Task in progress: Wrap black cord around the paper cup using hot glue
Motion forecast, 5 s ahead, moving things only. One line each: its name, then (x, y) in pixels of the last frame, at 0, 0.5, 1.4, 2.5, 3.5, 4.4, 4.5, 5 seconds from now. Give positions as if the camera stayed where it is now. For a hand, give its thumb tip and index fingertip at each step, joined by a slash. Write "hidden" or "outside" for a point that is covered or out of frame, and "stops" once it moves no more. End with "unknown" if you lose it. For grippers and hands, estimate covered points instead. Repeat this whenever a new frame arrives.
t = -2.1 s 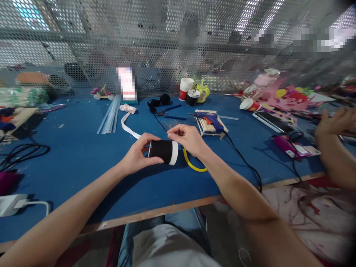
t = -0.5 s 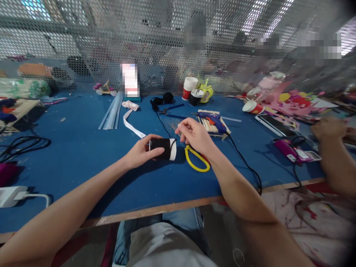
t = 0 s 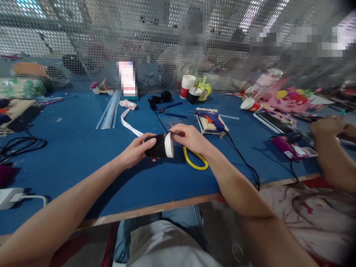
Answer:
paper cup wrapped in black cord: (159, 146) (169, 159) (161, 142) (156, 141) (157, 141) (159, 143) stops
blue hot glue gun: (212, 118) (212, 118) (212, 115) (193, 136) (192, 139) (195, 138) stops
black cord: (167, 131) (169, 137) (163, 123) stops
left hand: (156, 140)/(161, 138) (168, 168)/(169, 140) (162, 151)/(160, 133) (157, 147)/(155, 134) (158, 147)/(156, 133) (159, 152)/(160, 135) (159, 153)/(161, 135) (159, 153)/(163, 137)
right hand: (171, 136)/(167, 135) (168, 135)/(163, 138) (214, 122)/(214, 119) (186, 143)/(191, 145) (187, 146)/(188, 147) (191, 146)/(192, 149) (190, 145)/(192, 149) (191, 143)/(196, 147)

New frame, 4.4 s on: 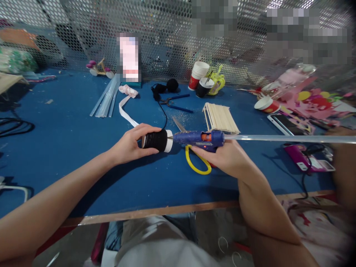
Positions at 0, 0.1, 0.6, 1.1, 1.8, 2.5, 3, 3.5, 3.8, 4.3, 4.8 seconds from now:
paper cup wrapped in black cord: (158, 140) (158, 141) (159, 143) (159, 140) (157, 139) (161, 143) (160, 139) (158, 136) (158, 137) (164, 146) (168, 152)
blue hot glue gun: (202, 139) (202, 138) (203, 138) (204, 138) (201, 143) (203, 136) (206, 124) (224, 111) (222, 114) (228, 120) (228, 120)
black cord: (166, 119) (166, 119) (166, 119) (166, 119) (166, 119) (166, 119) (166, 119) (166, 119) (166, 119) (166, 119) (171, 126)
left hand: (158, 151)/(161, 131) (158, 152)/(161, 132) (157, 152)/(163, 134) (158, 151)/(161, 131) (158, 146)/(157, 128) (160, 155)/(163, 133) (159, 151)/(162, 130) (158, 147)/(159, 127) (158, 148)/(160, 127) (162, 157)/(168, 137) (164, 164)/(172, 140)
right hand: (195, 148)/(195, 151) (195, 147)/(195, 151) (195, 145)/(201, 150) (195, 147)/(198, 147) (194, 151)/(198, 152) (194, 144)/(201, 148) (198, 136)/(202, 138) (221, 113)/(228, 118) (223, 116)/(227, 119) (177, 121)/(171, 135) (169, 132)/(169, 135)

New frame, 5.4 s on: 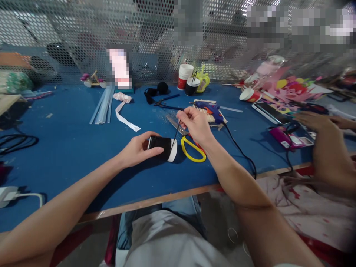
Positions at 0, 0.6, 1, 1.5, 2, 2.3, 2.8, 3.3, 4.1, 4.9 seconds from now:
paper cup wrapped in black cord: (163, 148) (166, 150) (167, 148) (167, 147) (168, 148) (168, 145) (156, 132) (155, 137) (161, 146) (156, 140)
blue hot glue gun: (212, 112) (212, 112) (212, 112) (212, 112) (212, 112) (212, 112) (212, 112) (212, 112) hidden (214, 100)
black cord: (177, 126) (176, 127) (171, 119) (170, 121) (169, 122) (167, 121) (158, 118) (153, 118) stops
left hand: (161, 150)/(161, 140) (164, 158)/(165, 141) (163, 160)/(165, 138) (163, 161)/(166, 138) (163, 162)/(167, 140) (164, 159)/(167, 137) (158, 142)/(151, 119) (160, 145)/(156, 126) (164, 154)/(164, 137) (159, 148)/(158, 130)
right hand: (178, 111)/(182, 119) (172, 115)/(177, 123) (169, 121)/(174, 127) (166, 125)/(173, 131) (167, 130)/(172, 134) (169, 124)/(172, 130) (163, 137)/(164, 138) (180, 116)/(181, 125) (195, 99)/(193, 109) (205, 115)/(207, 112)

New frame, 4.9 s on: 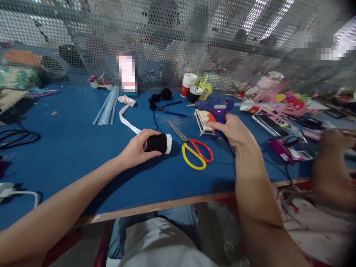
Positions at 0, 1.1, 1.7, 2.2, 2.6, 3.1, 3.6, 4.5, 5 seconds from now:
blue hot glue gun: (217, 110) (192, 137) (193, 139) (195, 135) (195, 135) (194, 134) (195, 135) (194, 139) (216, 108)
right hand: (207, 122)/(210, 120) (190, 145)/(189, 144) (189, 146)/(191, 149) (190, 144)/(190, 144) (191, 144)/(193, 146) (190, 143)/(193, 144) (191, 144)/(192, 145) (191, 148)/(193, 149) (209, 115)/(213, 115)

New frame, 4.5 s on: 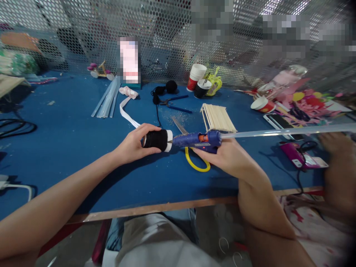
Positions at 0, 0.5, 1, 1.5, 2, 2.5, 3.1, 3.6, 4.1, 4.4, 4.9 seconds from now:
paper cup wrapped in black cord: (159, 141) (159, 141) (158, 141) (161, 143) (161, 144) (164, 148) (166, 150) (167, 150) (169, 151) (164, 141) (162, 137)
blue hot glue gun: (200, 139) (228, 104) (218, 112) (221, 116) stops
black cord: (159, 119) (159, 119) (159, 119) (159, 119) (167, 130) (175, 122) (173, 123) (172, 125) (170, 125) (171, 126) (167, 123)
right hand: (195, 148)/(198, 150) (219, 113)/(222, 113) (216, 113)/(221, 116) (171, 139)/(174, 133) (171, 135)/(173, 137) (176, 130)/(174, 125) (173, 133)/(172, 130) (172, 134)/(171, 132) (173, 132)/(171, 126) (177, 130)/(177, 140) (175, 133)/(174, 132)

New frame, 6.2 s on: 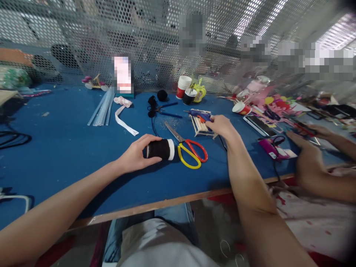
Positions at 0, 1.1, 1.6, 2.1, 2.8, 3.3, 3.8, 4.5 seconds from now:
paper cup wrapped in black cord: (160, 150) (156, 142) stops
blue hot glue gun: (205, 117) (191, 137) (193, 141) (193, 139) (193, 137) (193, 139) (192, 138) (193, 144)
left hand: (161, 159)/(162, 140) (155, 151)/(157, 134) (155, 151)/(156, 134) (156, 152)/(157, 135) (155, 154)/(159, 138) (155, 154)/(159, 139) (155, 153)/(159, 138) (155, 152)/(158, 135)
right hand: (207, 122)/(209, 123) (186, 144)/(191, 149) (192, 146)/(185, 147) (191, 147)/(184, 148) (189, 146)/(186, 147) (191, 146)/(189, 149) (187, 145)/(189, 149) (194, 148)/(187, 151)

